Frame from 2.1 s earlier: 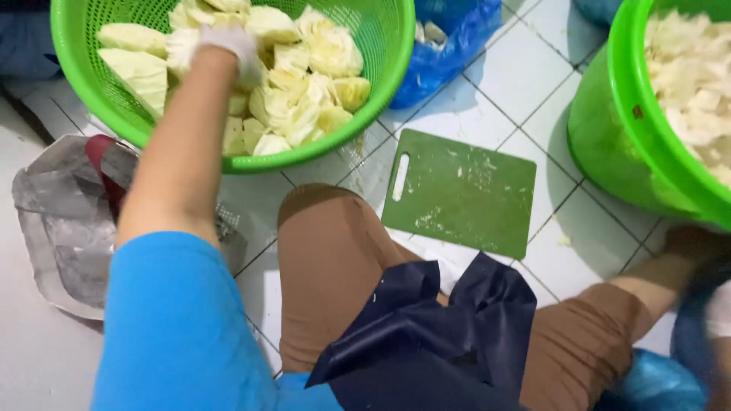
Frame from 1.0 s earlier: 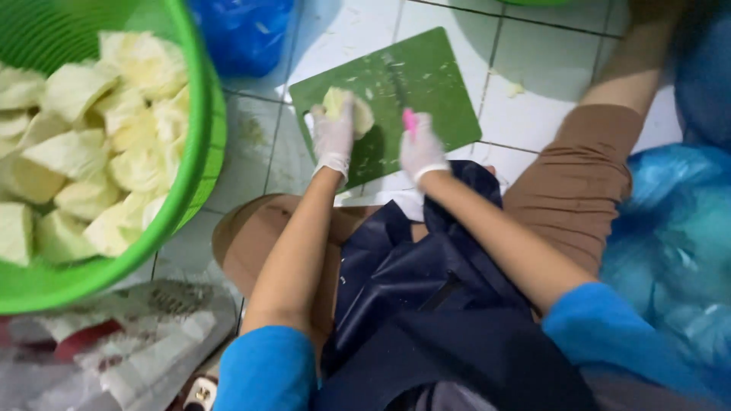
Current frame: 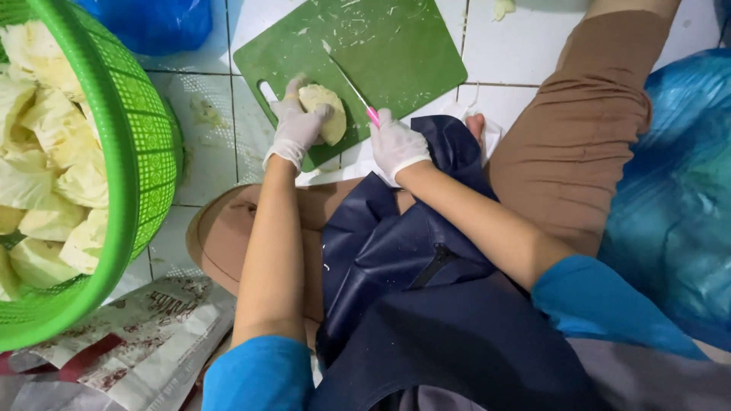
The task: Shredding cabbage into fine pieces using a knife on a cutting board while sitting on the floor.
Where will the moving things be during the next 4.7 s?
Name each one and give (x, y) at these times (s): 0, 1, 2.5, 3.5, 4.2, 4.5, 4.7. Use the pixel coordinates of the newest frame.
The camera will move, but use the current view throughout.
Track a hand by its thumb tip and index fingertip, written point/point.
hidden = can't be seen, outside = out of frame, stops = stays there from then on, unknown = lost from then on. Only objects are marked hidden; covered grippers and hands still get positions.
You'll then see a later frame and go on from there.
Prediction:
knife with pink handle: (355, 90) (334, 82) (338, 98) (337, 99) (334, 98) (331, 91) (335, 102)
cabbage wedge: (322, 112) (319, 91) (313, 85) (314, 89) stops
left hand: (323, 110)/(301, 78) (309, 74)/(284, 68) (308, 62)/(285, 58) (306, 66)/(286, 63) (305, 68)/(284, 66) (304, 67)/(282, 61) (302, 73)/(283, 67)
right hand: (375, 127)/(385, 123) (361, 124)/(360, 115) (362, 136)/(369, 131) (353, 132)/(361, 124) (354, 134)/(366, 127) (351, 125)/(363, 121) (351, 124)/(355, 129)

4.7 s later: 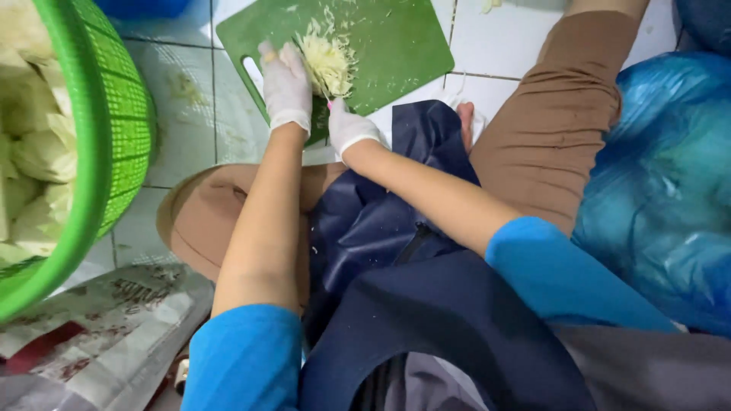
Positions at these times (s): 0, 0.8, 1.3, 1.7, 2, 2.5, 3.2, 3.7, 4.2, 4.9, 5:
knife with pink handle: (321, 82) (331, 68) (330, 62) (325, 60) (341, 51) (310, 80) (335, 50) (333, 53) stops
cabbage wedge: (300, 71) (311, 67) (312, 64) (314, 70) (283, 54) (246, 48) (292, 62) (293, 69) (292, 65) (285, 63) (295, 63)
pile of shredded cabbage: (328, 60) (328, 60) (328, 60) (328, 60) (328, 60) (328, 60) (328, 60) (328, 60) (328, 60) (341, 30) (345, 34)
left hand: (288, 50)/(267, 44) (319, 61)/(298, 47) (317, 59)/(297, 45) (320, 69)/(299, 50) (276, 54)/(253, 45) (233, 48)/(215, 48) (280, 54)/(267, 50) (284, 63)/(270, 57) (289, 61)/(267, 52) (275, 61)/(257, 47) (288, 59)/(269, 47)
right hand: (336, 105)/(340, 112) (356, 113)/(361, 110) (349, 98)/(359, 94) (346, 93)/(355, 89) (362, 86)/(375, 79) (342, 106)/(352, 105) (362, 80)/(376, 77) (361, 81)/(373, 76) (356, 76)/(363, 83) (354, 86)/(369, 82) (349, 89)/(364, 83)

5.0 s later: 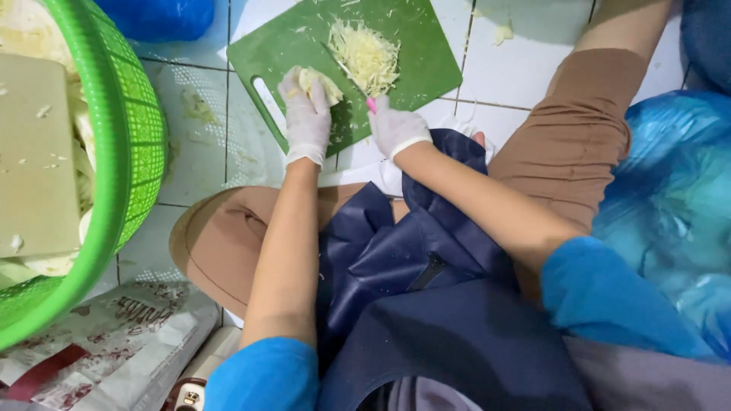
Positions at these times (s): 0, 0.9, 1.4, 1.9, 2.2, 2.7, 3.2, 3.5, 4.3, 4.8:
knife with pink handle: (352, 80) (339, 77) (354, 97) (336, 101) (340, 96) (338, 94) (328, 90) (332, 101) (333, 80) (345, 80)
cabbage wedge: (319, 87) (322, 79) (331, 109) (330, 93) (328, 95) (325, 93) (320, 90) (318, 94) (318, 80) (322, 97)
left hand: (313, 83)/(295, 69) (324, 68)/(311, 68) (307, 78)/(316, 96) (314, 70)/(306, 81) (317, 71)/(296, 75) (314, 73)/(301, 76) (311, 75)/(300, 80) (308, 70)/(299, 81) (317, 64)/(289, 69) (309, 85)/(303, 91)
right hand: (370, 115)/(386, 110) (360, 117)/(371, 119) (367, 123)/(381, 116) (359, 136)/(370, 140) (356, 127)/(366, 129) (355, 131)/(366, 129) (351, 125)/(357, 122) (355, 130)/(359, 126) (354, 123)/(369, 120) (364, 111)/(371, 115)

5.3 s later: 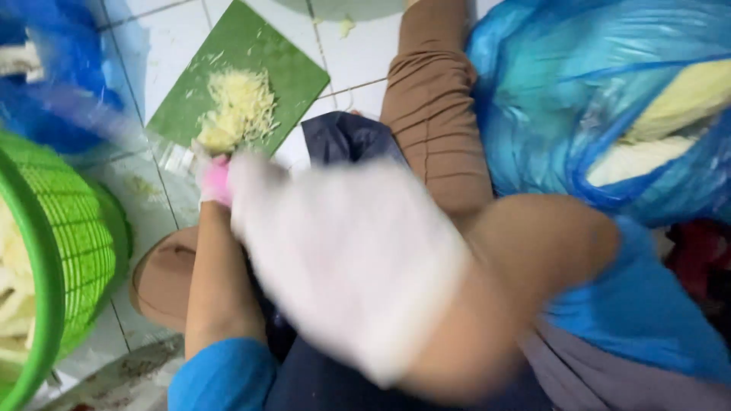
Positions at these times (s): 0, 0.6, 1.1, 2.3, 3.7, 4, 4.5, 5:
knife with pink handle: (160, 148) (216, 41) (258, 130) (256, 141) (255, 142) (253, 136) stops
cabbage wedge: (215, 137) (231, 137) (246, 138) (242, 146) (244, 145) (241, 139) (235, 146) (244, 147)
left hand: (190, 138)/(191, 145) (201, 142)/(188, 142) (235, 138)/(221, 141) (238, 144)/(237, 148) (240, 142)/(242, 146) (242, 143)/(238, 145) (239, 143)/(237, 153) (245, 146)/(242, 157)
right hand: (265, 206)/(268, 181) (248, 89)/(248, 71) (280, 154)/(294, 150) (291, 158)/(292, 154) (277, 147)/(293, 154) (274, 142)/(296, 154) (278, 157)/(286, 153) (273, 159)/(288, 153)

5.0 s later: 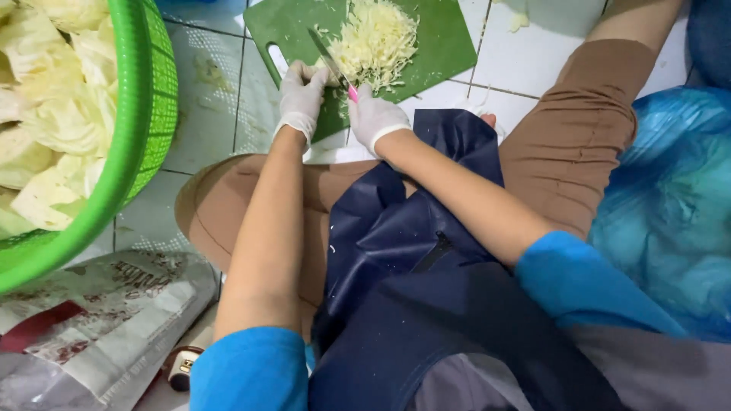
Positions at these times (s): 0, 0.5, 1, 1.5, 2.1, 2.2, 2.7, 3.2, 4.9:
knife with pink handle: (333, 66) (331, 67) (327, 66) (332, 64) (353, 53) (354, 46) (471, 9) outside outside
left hand: (325, 72)/(315, 83) (322, 69)/(313, 78) (323, 73)/(315, 80) (312, 82)/(298, 77) (268, 24)/(277, 31) (260, 12)/(263, 16) (281, 78)/(264, 77) (272, 81)/(273, 64) outside
right hand: (351, 102)/(365, 103) (350, 108)/(362, 107) (347, 106)/(360, 102) (351, 93)/(364, 95) (368, 97)/(380, 99) (367, 88)/(380, 89) (466, 35)/(468, 36) (482, 29)/(473, 32) (495, 16)/(489, 29)

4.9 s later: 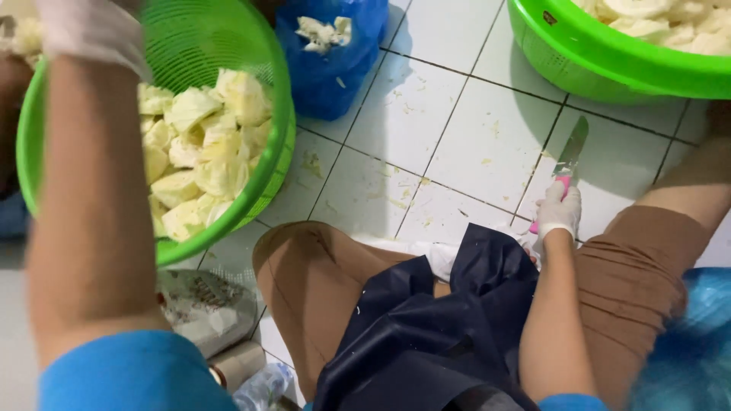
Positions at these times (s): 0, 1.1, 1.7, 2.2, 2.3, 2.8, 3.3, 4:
knife with pink handle: (568, 162) (541, 165) (518, 163) (522, 163) (524, 163) stops
green cutting board: hidden (417, 177) (429, 177) (431, 175) (430, 176) (431, 175) (433, 174) (438, 176)
left hand: (122, 16)/(107, 12) (348, 190)/(350, 198) (354, 209)/(345, 203) (358, 207)/(332, 186) stops
right hand: (560, 178)/(555, 185) (545, 184)/(539, 190) (522, 181)/(524, 193) (527, 183)/(521, 191) (527, 182)/(522, 192) (527, 183)/(521, 188) (527, 182)/(521, 191) (529, 187)/(526, 197)

